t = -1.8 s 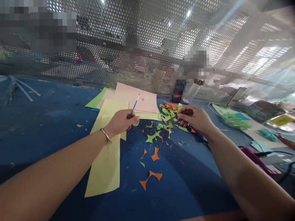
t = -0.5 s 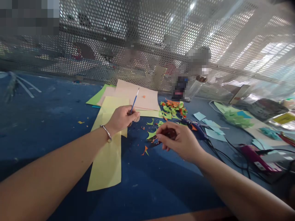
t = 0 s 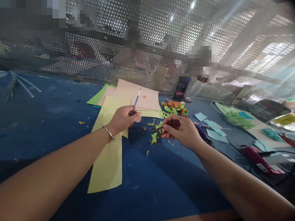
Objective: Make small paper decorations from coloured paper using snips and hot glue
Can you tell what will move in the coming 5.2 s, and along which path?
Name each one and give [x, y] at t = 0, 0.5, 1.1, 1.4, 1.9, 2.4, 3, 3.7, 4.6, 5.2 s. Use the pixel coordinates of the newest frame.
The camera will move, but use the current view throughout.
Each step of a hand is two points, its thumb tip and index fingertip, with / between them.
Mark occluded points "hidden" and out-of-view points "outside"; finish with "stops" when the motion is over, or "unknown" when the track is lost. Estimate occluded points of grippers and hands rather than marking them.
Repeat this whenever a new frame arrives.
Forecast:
dark red-handled snips: [169, 126] [169, 128] [177, 117] [178, 120] [180, 124] [187, 114] [176, 109] [179, 112] [185, 115] [181, 118]
thin blue pen: [136, 101] [136, 102] [139, 106] [159, 133] [169, 168] [168, 169] [169, 170] [168, 178] stops
small cardboard disc: [138, 118] [137, 118] [139, 122] [153, 153] [155, 166] [153, 175] stops
left hand: [141, 114]/[137, 118] [141, 115]/[136, 118] [143, 119]/[138, 123] [162, 148]/[154, 150] [164, 173]/[154, 165] [165, 175]/[155, 166] [165, 174]/[156, 165] [160, 178]/[154, 166] [165, 176]/[156, 167] [165, 177]/[156, 168]
right hand: [164, 126]/[165, 126] [163, 128]/[164, 127] [168, 120]/[170, 119] [170, 122]/[171, 122] [172, 124]/[173, 123] [178, 115]/[180, 115] [168, 109]/[171, 109] [173, 114]/[174, 113] [177, 115]/[180, 114] [176, 118]/[178, 117]

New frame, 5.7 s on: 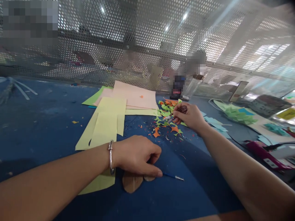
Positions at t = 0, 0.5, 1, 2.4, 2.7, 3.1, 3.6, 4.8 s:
dark red-handled snips: [178, 113] [184, 110] [179, 109] [192, 106] [188, 112] [171, 108] [173, 108] [170, 110]
right hand: [171, 113]/[175, 112] [176, 110]/[179, 110] [171, 110]/[174, 109] [185, 108]/[188, 107] [182, 114]/[185, 112] [165, 110]/[169, 109] stops

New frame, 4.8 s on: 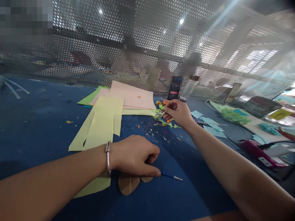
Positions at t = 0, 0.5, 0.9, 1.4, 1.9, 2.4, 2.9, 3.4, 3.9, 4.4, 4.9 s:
dark red-handled snips: [168, 110] [177, 108] [175, 108] [169, 110] [175, 111] [185, 101] [182, 103] [191, 105] [184, 144] stops
blue hot glue gun: [198, 127] [198, 127] [198, 127] [198, 127] [198, 127] [198, 127] [198, 127] [198, 127] [193, 124] [199, 121] [179, 130]
left hand: [159, 175]/[149, 165] [159, 175]/[150, 165] [159, 175]/[150, 165] [160, 175]/[150, 165] [160, 176]/[150, 165] [161, 177]/[149, 166] [166, 152]/[165, 136] [189, 149]/[184, 134] [187, 201]/[179, 189] [172, 165]/[166, 164] [165, 148]/[162, 150]
right hand: [164, 109]/[167, 108] [169, 108]/[172, 107] [168, 108]/[171, 107] [164, 111]/[168, 110] [170, 112]/[174, 111] [182, 102]/[183, 100] [180, 103]/[179, 101] [193, 108]/[189, 104] [198, 131]/[198, 126] [208, 127]/[210, 124] [190, 136]/[191, 135]

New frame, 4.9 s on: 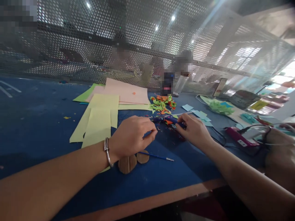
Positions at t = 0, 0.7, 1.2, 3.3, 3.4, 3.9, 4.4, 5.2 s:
yellow paper sheet with scalloped edge: [99, 112] [99, 112] [99, 112] [98, 111] [96, 106] [110, 10] [154, 98] [122, 90]
left hand: [155, 133]/[153, 135] [149, 125]/[147, 129] [127, 166]/[128, 152] [100, 100]/[92, 99] [97, 96]/[91, 96] [94, 12]/[94, 17] unknown
right hand: [178, 124]/[180, 123] [181, 141]/[181, 144] [164, 149]/[162, 148] [148, 142]/[148, 143] [148, 142]/[148, 144] [150, 122]/[151, 117] [164, 111]/[163, 118] [139, 161]/[136, 146]

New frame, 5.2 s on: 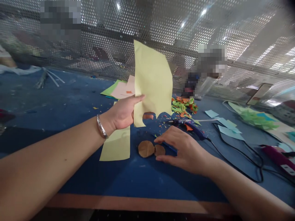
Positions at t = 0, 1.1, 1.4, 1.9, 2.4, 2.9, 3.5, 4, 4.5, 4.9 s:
dark red-handled snips: hidden hidden hidden hidden hidden hidden [185, 136] [185, 132] [184, 131] [184, 130]
large cardboard disc: [146, 149] [163, 121] [163, 121] [162, 121] [164, 116] [159, 112] [148, 103] [153, 106] [167, 119] [165, 113]
yellow paper sheet with scalloped edge: [152, 85] [164, 106] [167, 105] [169, 106] [168, 102] [171, 99] [156, 90] [161, 93] [181, 100] [178, 92]
left hand: [149, 96]/[156, 94] [162, 107]/[175, 111] [164, 109]/[177, 115] [172, 121]/[178, 117] [173, 116]/[177, 121] [169, 114]/[170, 114] [157, 102]/[156, 102] [162, 104]/[159, 108] [177, 117]/[179, 115] [179, 112]/[181, 110]
right hand: [158, 158]/[156, 143] [165, 128]/[167, 114] [166, 128]/[167, 114] [165, 130]/[168, 115] [170, 123]/[170, 130] [171, 121]/[171, 127] [185, 138]/[189, 139] [191, 137]/[191, 139] unknown

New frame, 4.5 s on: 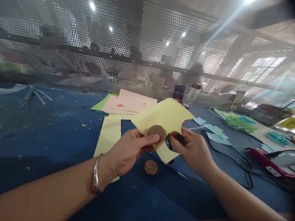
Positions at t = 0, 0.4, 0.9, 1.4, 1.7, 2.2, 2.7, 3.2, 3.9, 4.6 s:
dark red-handled snips: [173, 146] [170, 147] [170, 137] [170, 138] [170, 137] [170, 136] [170, 138] [170, 137] [168, 136] [166, 134]
large cardboard disc: [156, 135] [154, 129] [150, 127] [155, 132] [156, 132] [156, 132] [156, 132] [156, 133] [153, 132] [150, 129]
yellow paper sheet with scalloped edge: [164, 120] [159, 113] [153, 111] [159, 114] [160, 115] [161, 114] [162, 116] [164, 117] [163, 120] [159, 117]
left hand: [163, 135]/[165, 132] [163, 131]/[166, 128] [156, 127]/[156, 130] [162, 133]/[164, 130] [163, 135]/[166, 133] [163, 134]/[166, 130] [162, 133]/[166, 127] [164, 134]/[167, 127] [161, 134]/[164, 126] [157, 129]/[160, 124]

